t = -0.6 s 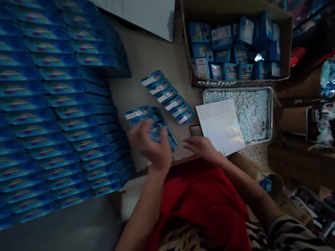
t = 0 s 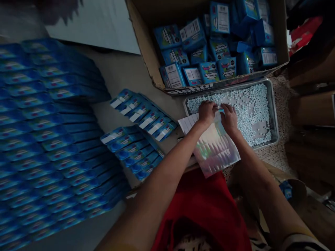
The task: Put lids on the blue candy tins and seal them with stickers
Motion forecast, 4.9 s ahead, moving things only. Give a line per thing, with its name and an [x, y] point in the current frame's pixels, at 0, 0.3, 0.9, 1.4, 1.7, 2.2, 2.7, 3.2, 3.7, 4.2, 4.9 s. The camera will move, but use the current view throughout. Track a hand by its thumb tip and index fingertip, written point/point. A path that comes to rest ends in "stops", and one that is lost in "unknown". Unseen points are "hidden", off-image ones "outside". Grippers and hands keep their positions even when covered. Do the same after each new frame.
holographic sticker sheet: [210, 143] [211, 141] [210, 142] [210, 142] [210, 143] [210, 145] [210, 138] stops
holographic sticker strip: hidden hidden hidden hidden hidden hidden [220, 132] [170, 164] [113, 159] [111, 146] [122, 141]
holographic sticker strip: hidden hidden hidden hidden hidden hidden [222, 140] [189, 184] [130, 165] [125, 153] [125, 150]
left hand: [216, 108]/[217, 109] [216, 107]/[217, 110] [215, 108]/[217, 110] [215, 108]/[217, 109] [220, 108]/[221, 109] [216, 109]/[217, 111] [211, 108]/[213, 112] [163, 165]/[168, 164] [96, 164]/[97, 167] [95, 150]/[96, 154] [118, 142]/[116, 143]
right hand: [222, 112]/[220, 104] [221, 112]/[216, 104] [222, 113]/[220, 114] [223, 118]/[221, 118] [222, 115]/[220, 115] [223, 118]/[221, 120] [224, 135]/[224, 138] [174, 170]/[184, 166] [114, 152]/[126, 151] [111, 141]/[121, 140] [110, 138]/[125, 136]

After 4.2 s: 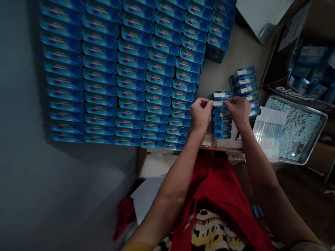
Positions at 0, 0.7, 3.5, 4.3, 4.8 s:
holographic sticker sheet: [267, 133] [267, 133] [268, 131] [278, 139] [280, 142]
left hand: [213, 100]/[210, 104] [214, 102]/[208, 102] [264, 123]/[260, 120] [274, 126]/[271, 122] [277, 124]/[276, 124]
right hand: [226, 101]/[227, 104] [226, 98]/[233, 102] [282, 126]/[286, 119] [295, 137]/[293, 133] [298, 134]/[294, 133]

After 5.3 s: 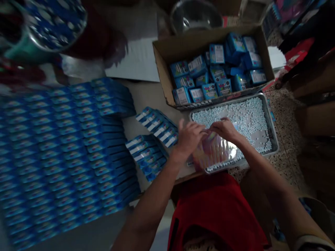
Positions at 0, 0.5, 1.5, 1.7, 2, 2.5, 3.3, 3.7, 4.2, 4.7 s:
holographic sticker sheet: [214, 150] [214, 151] [225, 156] [225, 153] [221, 149] [224, 148] [219, 142] stops
holographic sticker strip: hidden hidden hidden hidden hidden hidden [193, 146] [172, 156] [138, 166] [138, 164]
holographic sticker strip: hidden hidden hidden hidden hidden hidden [200, 158] [183, 166] hidden hidden
left hand: [205, 132]/[207, 130] [204, 130]/[202, 132] [208, 125]/[206, 127] [206, 122]/[204, 124] [202, 129]/[201, 129] [202, 131]/[200, 132] [184, 136]/[192, 136] [164, 154]/[170, 155] [128, 169]/[133, 169] [129, 168]/[133, 169]
right hand: [210, 128]/[210, 131] [225, 126]/[226, 127] [242, 122]/[244, 123] [236, 81]/[246, 50] [215, 119]/[214, 120] [205, 138]/[200, 130] [194, 148]/[200, 149] [168, 158]/[182, 154] [140, 161]/[149, 161] [141, 160]/[149, 160]

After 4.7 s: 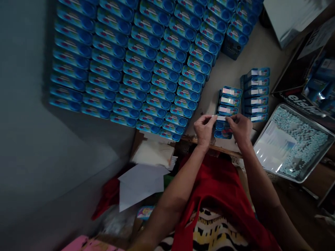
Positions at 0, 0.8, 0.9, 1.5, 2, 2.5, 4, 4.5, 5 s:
holographic sticker strip: hidden [233, 133] [230, 135] [220, 127] [217, 125] [223, 126] stops
holographic sticker strip: hidden hidden hidden hidden hidden hidden [281, 145] [283, 151] [254, 153]
holographic sticker strip: hidden hidden hidden hidden hidden hidden hidden [289, 165] [265, 168]
left hand: [216, 116]/[215, 118] [226, 128]/[222, 128] [231, 134]/[225, 135] [216, 124]/[213, 128] [217, 120]/[209, 124] [273, 137]/[280, 130] [272, 125]/[271, 125] [271, 137]/[265, 143] [254, 149]/[244, 146]
right hand: [226, 117]/[229, 120] [233, 114]/[242, 123] [231, 116]/[239, 124] [226, 124]/[234, 122] [224, 122]/[234, 120] [270, 145]/[274, 142] [282, 145]/[283, 149] [296, 152]/[286, 153] [263, 155]/[262, 156]

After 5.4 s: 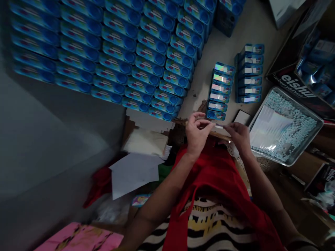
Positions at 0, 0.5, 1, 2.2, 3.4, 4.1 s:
holographic sticker strip: [219, 127] [210, 115] [214, 116] [214, 116] [214, 116] hidden
holographic sticker strip: [246, 139] [234, 133] [224, 127] [291, 89] [263, 104] [258, 32]
left hand: [215, 123]/[205, 116] [204, 112]/[199, 108] [202, 110]/[195, 109] [240, 50]/[241, 37] [204, 107]/[194, 103] [255, 22]/[241, 41]
right hand: [224, 125]/[226, 130] [216, 114]/[218, 119] [223, 106]/[232, 114] [286, 91]/[294, 84] [267, 106]/[272, 98] [270, 37]/[269, 33]

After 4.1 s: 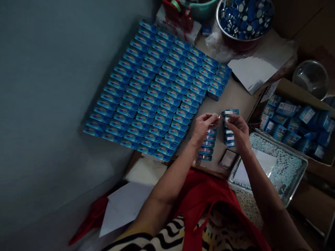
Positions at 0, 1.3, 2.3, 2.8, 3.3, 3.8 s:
holographic sticker strip: [222, 117] [239, 109] [215, 99] [215, 100] [216, 102] hidden
left hand: [218, 114]/[215, 117] [219, 111]/[223, 113] [212, 98]/[212, 102] [213, 98]/[212, 102] [212, 104]/[211, 106] [211, 107]/[210, 105]
right hand: [226, 123]/[229, 117] [241, 109]/[245, 107] [219, 96]/[222, 89] [220, 96]/[221, 90] [218, 96]/[224, 94] unknown

